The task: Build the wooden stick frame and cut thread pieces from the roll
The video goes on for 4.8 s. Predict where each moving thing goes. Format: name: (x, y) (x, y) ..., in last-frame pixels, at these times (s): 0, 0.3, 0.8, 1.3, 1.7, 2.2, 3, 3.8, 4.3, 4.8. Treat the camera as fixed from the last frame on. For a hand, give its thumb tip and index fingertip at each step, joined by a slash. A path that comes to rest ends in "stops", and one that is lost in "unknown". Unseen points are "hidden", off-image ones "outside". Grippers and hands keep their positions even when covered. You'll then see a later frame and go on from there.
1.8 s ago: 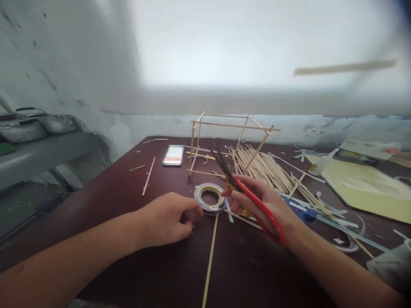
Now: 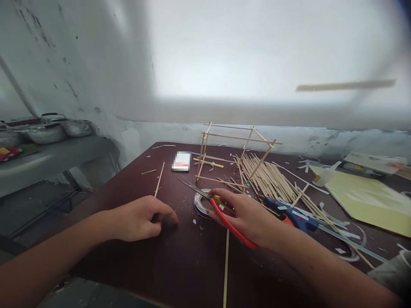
purple thread roll: (205, 203) (205, 203) (205, 203) (205, 203) (205, 203) (218, 200) (216, 198) (214, 204) stops
scissors with red and yellow handles: (213, 200) (212, 199) (221, 199) (238, 184) (260, 176) (257, 175) (250, 178) stops
left hand: (155, 227)/(178, 224) (149, 229)/(174, 225) (133, 226)/(156, 221) (160, 213)/(163, 210) (193, 191)/(178, 188) (219, 211)/(222, 207) (208, 197)/(210, 199) (210, 210)/(214, 206) (195, 217)/(197, 216) (205, 214)/(201, 219)
right hand: (211, 212)/(208, 195) (209, 209)/(208, 193) (218, 205)/(217, 197) (232, 188)/(230, 190) (251, 175)/(247, 177) (249, 177)/(245, 179) (246, 179)/(238, 181) (246, 181)/(239, 183) (243, 183)/(237, 183) (246, 182)/(235, 185)

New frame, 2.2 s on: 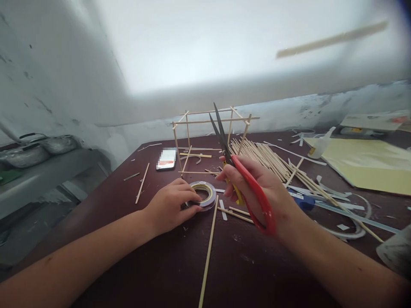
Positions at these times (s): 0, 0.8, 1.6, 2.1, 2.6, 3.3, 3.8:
scissors with red and yellow handles: (231, 161) (226, 165) (225, 166) (223, 167) (224, 165) (220, 168) (217, 170)
left hand: (202, 207)/(205, 203) (184, 195)/(188, 196) (191, 208)/(196, 203) (178, 218)/(181, 216) (188, 213)/(186, 219) (166, 226)/(167, 220) (111, 228)/(114, 236)
right hand: (219, 164)/(221, 167) (219, 168)/(216, 171) (217, 170)/(216, 173) (214, 173)/(215, 173) (216, 172)/(215, 175) (211, 173)/(212, 177) (213, 175)/(213, 185)

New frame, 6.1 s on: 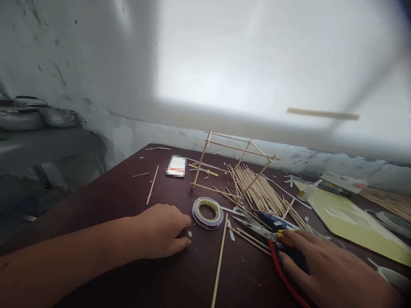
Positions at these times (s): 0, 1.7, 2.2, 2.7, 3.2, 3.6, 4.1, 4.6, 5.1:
purple thread roll: (208, 212) (313, 151) (299, 160) (289, 166) (280, 172) stops
left hand: (187, 240)/(185, 237) (213, 115)/(212, 123) (203, 131)/(203, 138) (200, 135)/(197, 140) (199, 135)/(197, 141) stops
right hand: (280, 247)/(275, 234) (324, 131)/(312, 127) unknown

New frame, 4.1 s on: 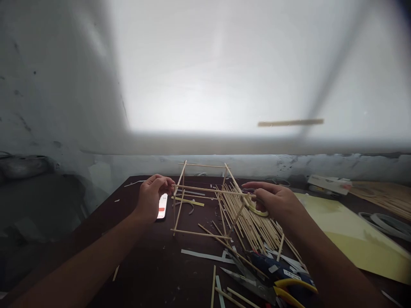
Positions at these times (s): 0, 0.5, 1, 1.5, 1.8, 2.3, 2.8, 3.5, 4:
purple thread roll: (257, 204) (259, 205) (258, 204) (271, 200) (262, 218) (212, 290) (206, 290) (205, 294) (201, 289)
left hand: (167, 181)/(166, 186) (166, 182)/(165, 186) (166, 182)/(165, 186) (164, 176)/(166, 182) (116, 178)/(120, 189) (123, 293)/(131, 280) (188, 290)/(188, 291) (190, 282)/(190, 289) (185, 289)/(181, 296)
right hand: (255, 194)/(244, 187) (248, 186)/(247, 189) (245, 188)/(245, 190) (261, 181)/(260, 182) (254, 208)/(249, 210) (205, 287)/(198, 287) (197, 283)/(190, 280) (196, 282)/(191, 280) outside/(184, 275)

